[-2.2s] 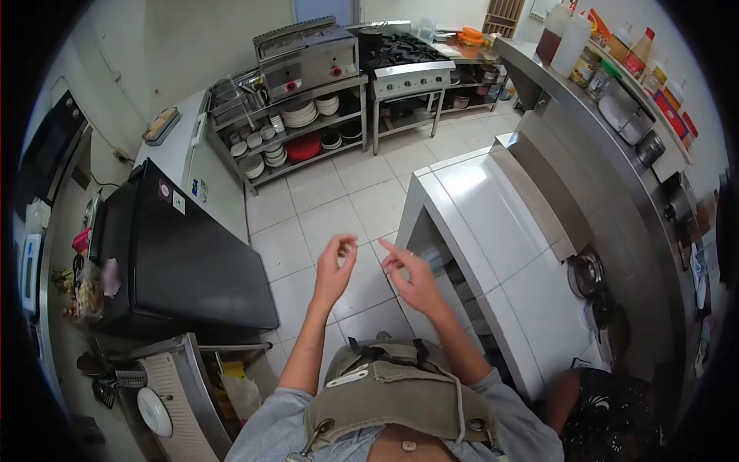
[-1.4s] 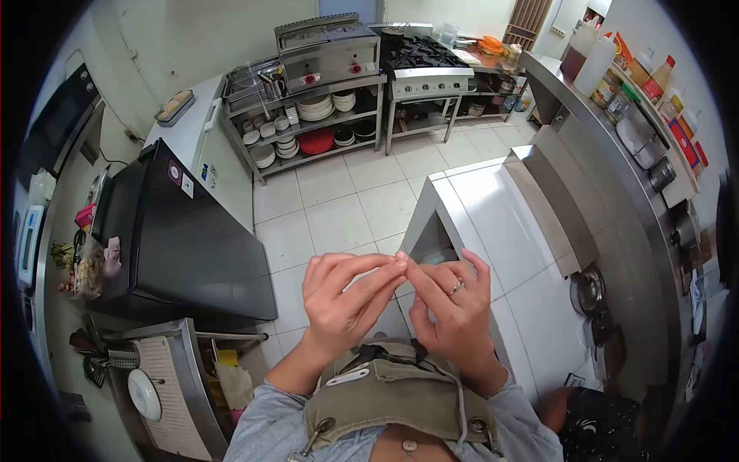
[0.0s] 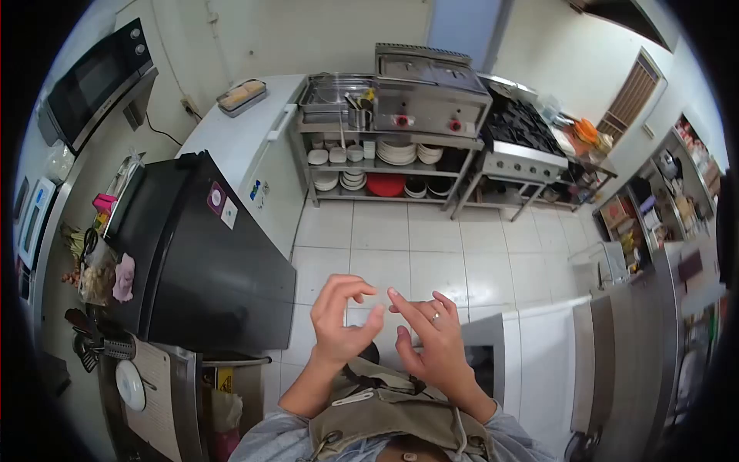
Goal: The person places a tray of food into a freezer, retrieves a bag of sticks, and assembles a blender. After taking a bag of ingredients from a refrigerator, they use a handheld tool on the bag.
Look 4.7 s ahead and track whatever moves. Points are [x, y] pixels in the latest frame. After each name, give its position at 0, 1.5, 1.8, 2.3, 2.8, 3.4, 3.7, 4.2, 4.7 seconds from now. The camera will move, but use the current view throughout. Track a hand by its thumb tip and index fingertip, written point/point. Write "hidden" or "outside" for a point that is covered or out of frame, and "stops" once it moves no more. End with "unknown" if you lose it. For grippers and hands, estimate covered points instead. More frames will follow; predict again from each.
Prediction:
metal tray of wrapped yellow food: [241, 96] [241, 96] [241, 96] [242, 95] [250, 94] [251, 102] [252, 116] stops
left hand: [379, 300]/[371, 290] [246, 120]/[245, 123] [220, 120]/[220, 122] [215, 120]/[215, 123] [253, 95]/[245, 90] [255, 102]/[242, 97] [231, 123]/[223, 136] [254, 121]/[258, 131] [276, 140]/[281, 145]
right hand: [406, 330]/[393, 293] [282, 109]/[281, 110] [259, 101]/[260, 107] [254, 100]/[254, 104] [269, 104]/[268, 107] [273, 113]/[274, 116] [272, 119]/[272, 124] [278, 120]/[280, 129] [275, 121]/[273, 129]

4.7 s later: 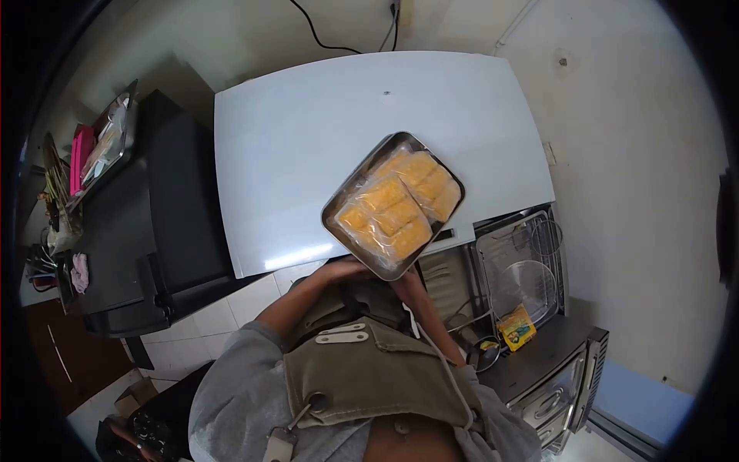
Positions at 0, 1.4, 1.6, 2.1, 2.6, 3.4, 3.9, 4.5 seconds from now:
metal tray of wrapped yellow food: [394, 206] [420, 267] [457, 287] [513, 328] [484, 305] [448, 233] [406, 213] [377, 165]
white chest freezer lid: [381, 156] [380, 158] [382, 158] [379, 92] [359, 2] [329, 6] stops
left hand: [373, 264]/[378, 261] [378, 246]/[393, 245] [384, 251]/[397, 249] [361, 94]/[435, 97] outside [303, 31]/[357, 40] [356, 170]/[374, 188] [336, 175]/[345, 173]
right hand: [394, 266]/[391, 248] [415, 312]/[418, 294] [447, 336]/[455, 316] [501, 379]/[500, 357] [479, 361]/[476, 335] [448, 292]/[448, 268] [423, 258]/[420, 240] [413, 192]/[401, 181]

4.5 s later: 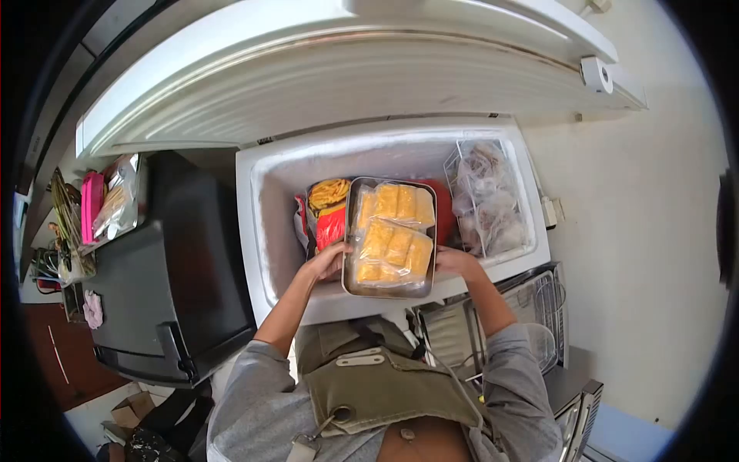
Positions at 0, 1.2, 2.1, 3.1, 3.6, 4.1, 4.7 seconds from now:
metal tray of wrapped yellow food: [390, 237] [422, 228] [433, 227] [452, 309] hidden hidden hidden
white chest freezer lid: [352, 69] [352, 69] [352, 69] [401, 103] [411, 265] [412, 251] [423, 253]
left hand: [351, 250]/[359, 245] [405, 239]/[408, 240] [417, 245]/[412, 232] [491, 123]/[489, 85] [411, 338]/[420, 334] [400, 323]/[409, 314] [438, 321]/[431, 306]
right hand: [424, 265]/[412, 252] [462, 239]/[465, 242] [460, 236]/[449, 234] [509, 385]/[490, 402] outside outside [435, 450]/[427, 452]

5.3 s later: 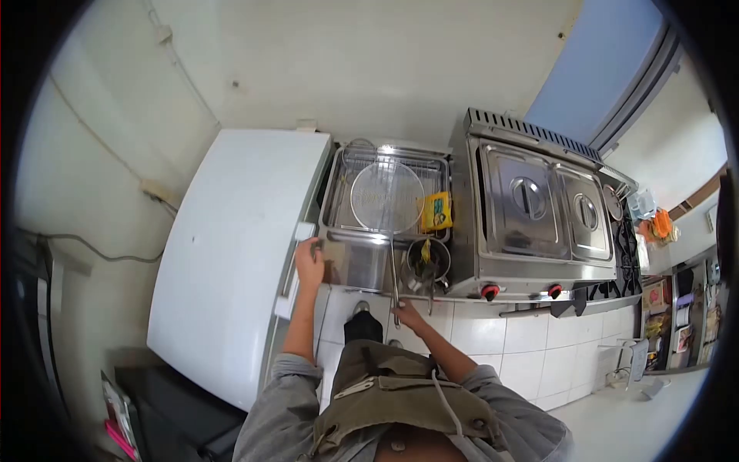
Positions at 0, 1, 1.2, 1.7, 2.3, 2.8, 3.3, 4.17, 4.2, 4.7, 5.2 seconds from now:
large round wire skimmer: [387, 198] [408, 159] [407, 158] [410, 162] [422, 167] [416, 176] stops
small fine mesh strainer: [360, 155] [360, 158] [359, 160] [335, 129] [289, 140] [349, 145] [407, 162] [426, 171] [427, 172] hidden hidden
left hand: [317, 251]/[315, 240] [349, 200]/[345, 198] [341, 188]/[340, 192] [298, 164]/[304, 176] [258, 178]/[268, 187] [308, 176]/[315, 182] [367, 182]/[369, 185] [385, 192]/[387, 183] [385, 192]/[389, 182] [423, 175]/[423, 165] [550, 223]/[552, 217]
right hand: [389, 309]/[399, 298] [382, 259]/[380, 270] [382, 255]/[379, 266] [352, 221]/[347, 229] [336, 204]/[332, 211] [356, 209]/[353, 210] unknown

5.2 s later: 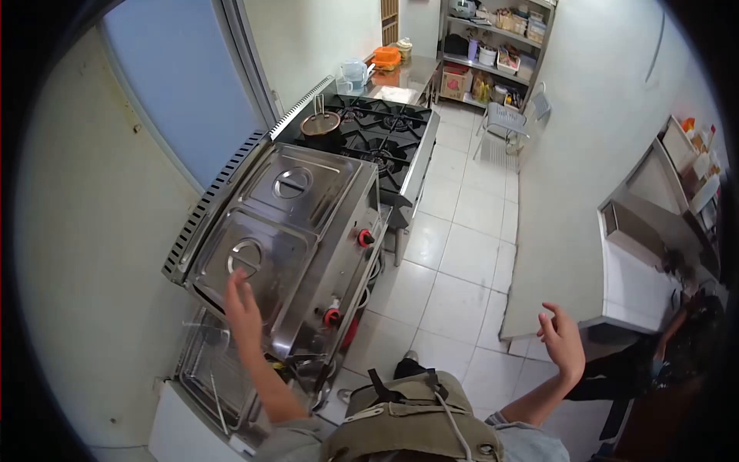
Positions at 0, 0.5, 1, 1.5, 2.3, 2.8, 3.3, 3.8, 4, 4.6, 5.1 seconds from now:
left hand: [245, 285]/[244, 275] [239, 260]/[242, 258] [237, 261]/[240, 258] [237, 263]/[241, 257] [245, 270]/[246, 257] [424, 314]/[416, 298] [431, 209]/[419, 207] [477, 149]/[471, 147] [478, 130]/[472, 131] [393, 93]/[386, 95] [390, 97]/[390, 103]
right hand: [542, 315]/[546, 306] [556, 298]/[558, 292] [547, 304]/[549, 298] [525, 317]/[529, 312] [450, 388]/[447, 390] [484, 355]/[482, 356] [473, 296]/[471, 300] [506, 224]/[502, 229] [508, 221]/[506, 227] [493, 129]/[491, 132] [463, 110]/[464, 114]

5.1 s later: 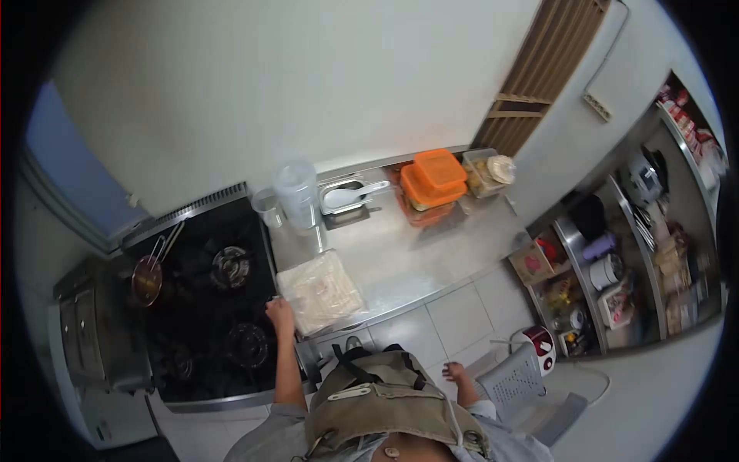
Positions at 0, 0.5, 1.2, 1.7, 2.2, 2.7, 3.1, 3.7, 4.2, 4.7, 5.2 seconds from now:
clear plastic bag of white sticks: [320, 291] [332, 283] [365, 299] [389, 261] [375, 273] [380, 281] [382, 277] [387, 279] [417, 263] [421, 256] [402, 247]
left hand: [283, 299]/[283, 303] [325, 283]/[330, 294] [428, 297]/[416, 305] [354, 271]/[361, 287] [330, 275]/[339, 270] [335, 286]/[344, 277] [346, 283]/[353, 277] [318, 265]/[321, 266] [291, 248]/[289, 255] [298, 254]/[286, 249] [423, 298]/[422, 280]
right hand: [444, 362]/[443, 363] [412, 287]/[408, 285] [383, 292]/[365, 286] [425, 225]/[418, 225] [425, 250]/[415, 244] [364, 296]/[356, 287] [363, 287]/[358, 282] [421, 270]/[423, 252] [465, 262]/[467, 248] [473, 253]/[472, 241] [442, 253]/[447, 239]

